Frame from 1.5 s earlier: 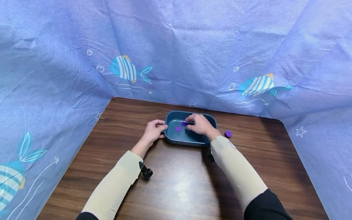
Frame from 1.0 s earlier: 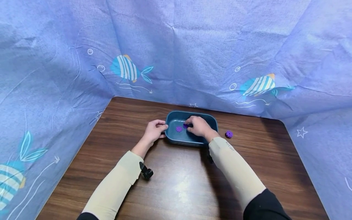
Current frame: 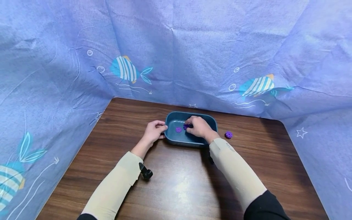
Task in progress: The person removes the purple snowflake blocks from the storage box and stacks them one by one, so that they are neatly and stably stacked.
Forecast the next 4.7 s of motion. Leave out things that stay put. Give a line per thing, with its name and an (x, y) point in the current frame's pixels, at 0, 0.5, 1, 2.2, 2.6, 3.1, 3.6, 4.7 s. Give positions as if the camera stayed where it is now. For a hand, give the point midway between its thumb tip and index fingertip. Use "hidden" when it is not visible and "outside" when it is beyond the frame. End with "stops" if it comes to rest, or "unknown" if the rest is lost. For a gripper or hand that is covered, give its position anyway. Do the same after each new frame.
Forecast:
purple snowflake block: (186, 127) (191, 125) (199, 123) (227, 130) (229, 133) (229, 133) (229, 133) hidden
right hand: (186, 127) (190, 126) (198, 122) (228, 130) (232, 133) (231, 134) (230, 134) (194, 121)

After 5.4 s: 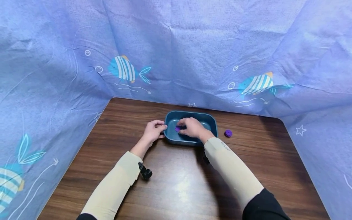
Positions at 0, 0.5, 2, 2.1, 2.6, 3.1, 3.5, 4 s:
purple snowflake block: (178, 129) (178, 129) (181, 128) (183, 127) (196, 123) (210, 122) (220, 124) (229, 129)
right hand: (178, 129) (177, 130) (181, 129) (182, 128) (196, 124) (210, 122) (222, 125) (231, 130)

